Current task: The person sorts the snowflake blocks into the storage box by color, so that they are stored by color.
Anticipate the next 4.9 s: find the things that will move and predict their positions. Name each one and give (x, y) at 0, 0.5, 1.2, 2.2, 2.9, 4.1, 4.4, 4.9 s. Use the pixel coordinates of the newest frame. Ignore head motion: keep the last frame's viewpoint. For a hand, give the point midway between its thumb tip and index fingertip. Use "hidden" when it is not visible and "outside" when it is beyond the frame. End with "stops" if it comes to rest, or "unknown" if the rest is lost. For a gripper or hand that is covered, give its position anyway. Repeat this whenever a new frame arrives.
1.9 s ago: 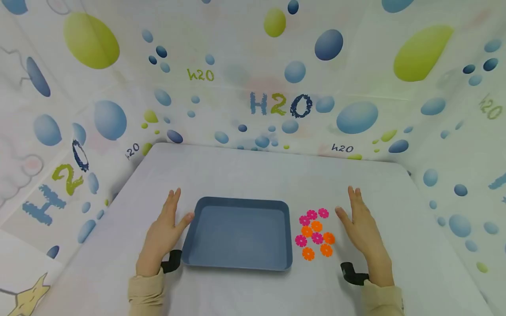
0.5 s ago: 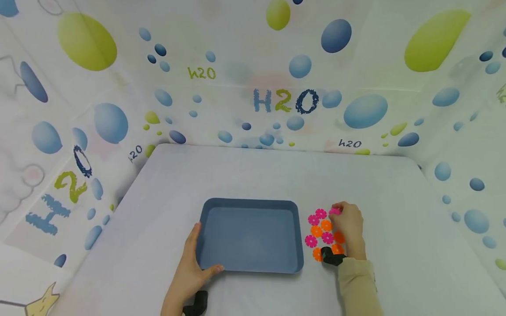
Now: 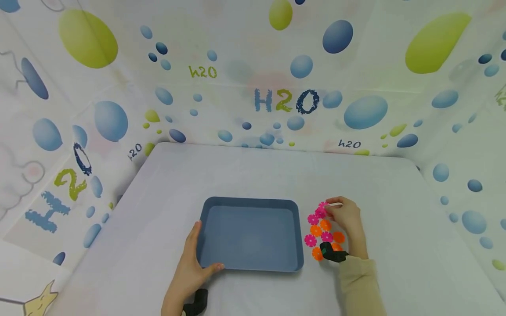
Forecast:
pink snowflake block: (323, 206) (285, 191) (227, 203) (214, 211) stops
pink snowflake block: (320, 213) (320, 213) (320, 213) (320, 213) (320, 213) (324, 208) (329, 208) (325, 203)
right hand: (320, 205) (281, 187) (223, 200) (212, 209) (267, 184) (318, 205) (321, 209) (319, 200)

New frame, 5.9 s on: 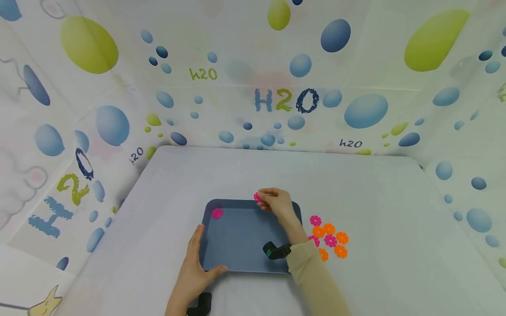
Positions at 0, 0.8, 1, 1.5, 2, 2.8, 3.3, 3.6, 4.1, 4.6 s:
pink snowflake block: (258, 197) (232, 213) stops
pink snowflake block: (315, 220) (315, 220) (315, 220) (315, 220) (315, 220) (315, 220) (315, 220) (313, 220) (315, 220) (311, 204)
right hand: (252, 193) (225, 215) (224, 216) (229, 209) (257, 184) (307, 203) (310, 214) (309, 216) (309, 219) (307, 202)

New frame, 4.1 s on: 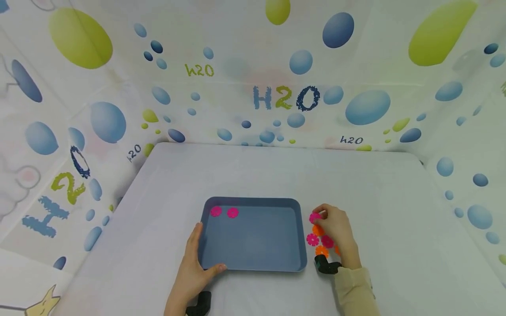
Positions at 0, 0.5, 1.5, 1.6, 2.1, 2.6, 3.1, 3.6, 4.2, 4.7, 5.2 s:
pink snowflake block: (315, 218) (310, 202) (264, 190) (262, 191) (249, 208) (250, 212) stops
right hand: (308, 217) (307, 200) (261, 190) (259, 192) (247, 207) (247, 214) (247, 213) (247, 213) (278, 189) (304, 203) (306, 227)

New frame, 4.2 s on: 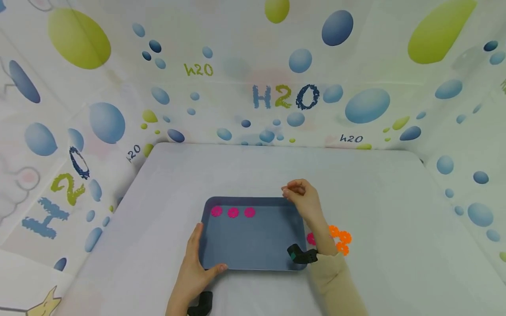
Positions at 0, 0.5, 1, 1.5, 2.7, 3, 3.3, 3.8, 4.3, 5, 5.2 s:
pink snowflake block: (311, 239) (311, 239) (311, 239) (316, 239) (322, 233) (321, 220) (321, 206) (300, 192) (281, 192) (267, 206) (266, 209)
right hand: (279, 188) (304, 202) (307, 226) (306, 233) (311, 234) (316, 218) (317, 203) (297, 189) (279, 189) (264, 204) (263, 206)

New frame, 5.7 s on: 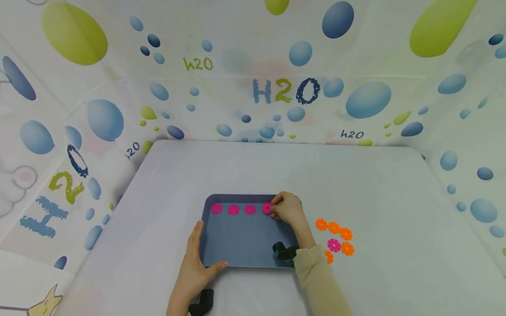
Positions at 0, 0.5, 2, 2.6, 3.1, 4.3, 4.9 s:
pink snowflake block: (334, 245) (334, 245) (334, 245) (335, 244) (339, 244) (315, 202) (296, 195)
right hand: (265, 206) (265, 206) (325, 226) (327, 240) (329, 244) (313, 196) (294, 191)

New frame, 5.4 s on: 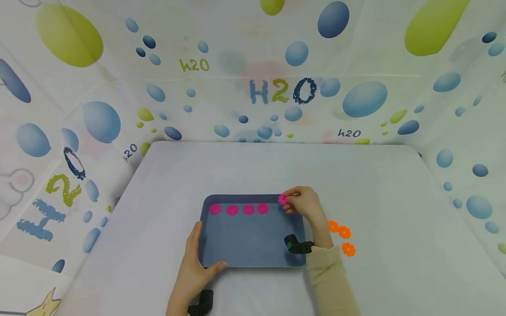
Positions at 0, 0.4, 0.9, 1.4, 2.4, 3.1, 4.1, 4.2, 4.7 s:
pink snowflake block: (283, 200) (277, 208) stops
orange snowflake block: (320, 224) (320, 224) (320, 224) (320, 224) (320, 224) (321, 223) (316, 212) (314, 209) (289, 196)
right hand: (279, 197) (272, 204) (273, 205) (284, 187) (314, 214) (312, 222) (310, 206) (308, 202) (283, 190)

